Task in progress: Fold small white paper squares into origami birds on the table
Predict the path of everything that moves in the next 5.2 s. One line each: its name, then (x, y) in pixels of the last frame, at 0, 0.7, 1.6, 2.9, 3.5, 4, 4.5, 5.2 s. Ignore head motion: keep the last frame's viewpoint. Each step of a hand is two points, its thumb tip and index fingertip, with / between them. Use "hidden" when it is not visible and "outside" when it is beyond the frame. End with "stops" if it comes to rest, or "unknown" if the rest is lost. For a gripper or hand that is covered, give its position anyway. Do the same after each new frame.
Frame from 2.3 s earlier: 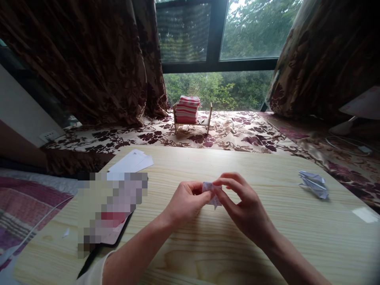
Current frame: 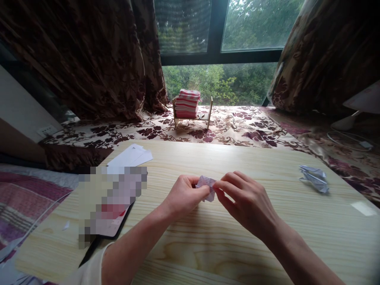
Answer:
small folded white paper: (206, 188) (206, 186) (207, 186) (208, 184) (205, 180) (208, 186) (204, 179) (206, 181)
left hand: (210, 189)/(208, 197) (214, 187)/(212, 193) (213, 181)/(214, 188) (212, 185)/(211, 194) (213, 177)/(215, 182) (216, 187)/(217, 193) (214, 179)/(212, 186) (211, 183)/(210, 193)
right hand: (219, 188)/(214, 193) (219, 188)/(213, 192) (218, 190)/(213, 189) (215, 181)/(215, 192) (215, 180)/(215, 189) (219, 186)/(212, 180) (220, 186)/(212, 180) (219, 186)/(214, 186)

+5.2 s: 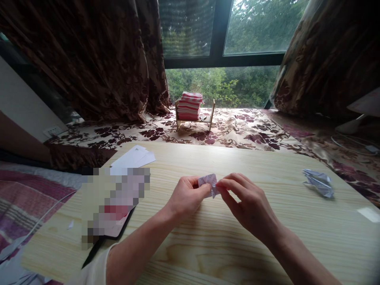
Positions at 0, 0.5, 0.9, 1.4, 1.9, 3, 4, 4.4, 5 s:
left hand: (213, 186)/(213, 195) (214, 189)/(213, 197) (213, 186)/(211, 197) (214, 187)/(213, 198) (217, 191)/(214, 201) (215, 189)/(211, 199) (220, 187)/(221, 191) (221, 183)/(221, 186) (216, 178)/(217, 187)
right hand: (221, 189)/(217, 188) (220, 188)/(220, 192) (221, 189)/(220, 195) (218, 190)/(219, 194) (220, 189)/(220, 195) (220, 186)/(220, 193) (219, 184)/(220, 194) (225, 178)/(223, 191) (217, 184)/(217, 195)

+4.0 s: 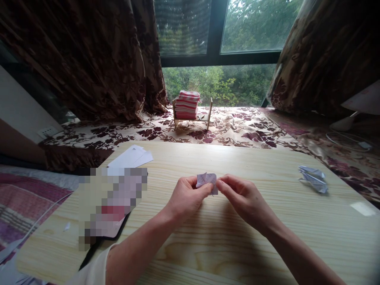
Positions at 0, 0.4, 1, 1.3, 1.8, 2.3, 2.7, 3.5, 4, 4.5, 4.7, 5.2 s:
small folded white paper: (207, 183) (210, 182) (209, 180) (208, 180) (205, 181) (208, 183) (210, 181) (214, 194) (217, 186) (217, 195) (218, 195) (218, 182)
left hand: (217, 185)/(219, 189) (219, 181)/(219, 184) (214, 177)/(215, 186) (216, 181)/(216, 187) (218, 185)/(214, 192) (217, 182)/(216, 187) (214, 178)/(218, 182) (219, 189)/(218, 203) (215, 187)/(218, 193) (221, 191)/(217, 203) (221, 190)/(219, 201) (205, 166)/(211, 184)
right hand: (217, 182)/(217, 193) (223, 176)/(220, 189) (215, 183)/(214, 193) (213, 186)/(211, 194) (211, 187)/(213, 198) (214, 183)/(211, 189) (216, 180)/(215, 187) (215, 185)/(215, 194) (221, 176)/(218, 177) (215, 184)/(216, 191) (218, 179)/(217, 190) (223, 174)/(219, 179)

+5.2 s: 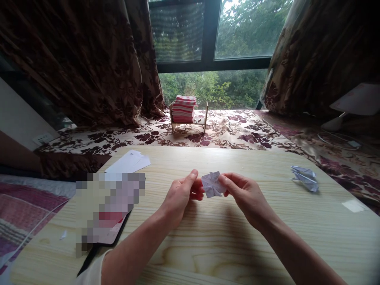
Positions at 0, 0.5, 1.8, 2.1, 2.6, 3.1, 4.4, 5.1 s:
small folded white paper: (213, 184) (214, 178) (202, 190) (202, 196) (204, 195) (204, 193) stops
left hand: (200, 170)/(207, 187) (209, 183)/(209, 184) (195, 190)/(200, 188) (198, 207)/(204, 208) (196, 201)/(204, 196) (195, 203)/(205, 198) (197, 205)/(205, 206) (195, 205)/(202, 206)
right hand: (217, 176)/(214, 182) (221, 176)/(219, 175) (206, 197)/(203, 201) (207, 204)/(203, 206) (209, 207)/(206, 203) (208, 204)/(206, 204) (206, 203)/(205, 209) (205, 199)/(209, 207)

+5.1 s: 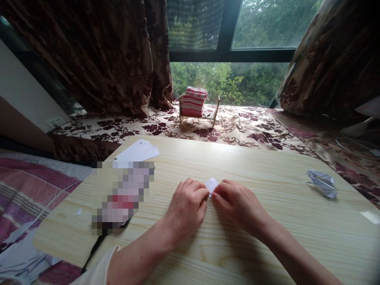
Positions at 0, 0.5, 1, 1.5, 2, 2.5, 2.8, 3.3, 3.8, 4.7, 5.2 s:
small folded white paper: (211, 186) (211, 186) (210, 185) (214, 187) (214, 183) (214, 180) (215, 184) (213, 186) (212, 198) (215, 204) (214, 204)
left hand: (206, 197)/(213, 199) (208, 199)/(213, 202) (210, 206)/(215, 200) (210, 206)/(216, 201) (209, 206)/(216, 197) (213, 201)/(216, 200) (207, 210)/(219, 199) (203, 211)/(215, 201) (204, 221)/(216, 211) (216, 221)/(216, 205) (216, 222)/(217, 202)
right hand: (215, 193)/(219, 201) (215, 192)/(218, 199) (214, 192)/(217, 196) (230, 208)/(216, 200) (228, 210)/(216, 200) (223, 208)/(215, 207) (226, 211)/(215, 202) (227, 210)/(212, 203) (242, 193)/(222, 181) (221, 201)/(222, 202) (221, 199)/(219, 202)

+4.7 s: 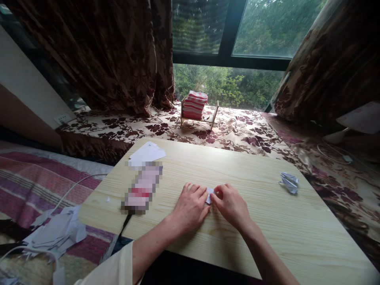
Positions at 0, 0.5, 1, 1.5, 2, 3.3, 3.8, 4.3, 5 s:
left hand: (210, 206)/(210, 196) (210, 207)/(212, 194) (210, 207)/(212, 194) (206, 198)/(208, 194) (205, 200)/(209, 191) (209, 195)/(208, 193) (201, 191)/(205, 186) (200, 195)/(200, 192) (203, 193)/(198, 198)
right hand: (214, 194)/(215, 195) (214, 192)/(213, 194) (214, 195)/(210, 197) (214, 194)/(210, 195) (214, 194)/(209, 191) (220, 204)/(209, 199) (227, 194)/(221, 193) (210, 194)/(212, 196) (214, 198)/(214, 199)

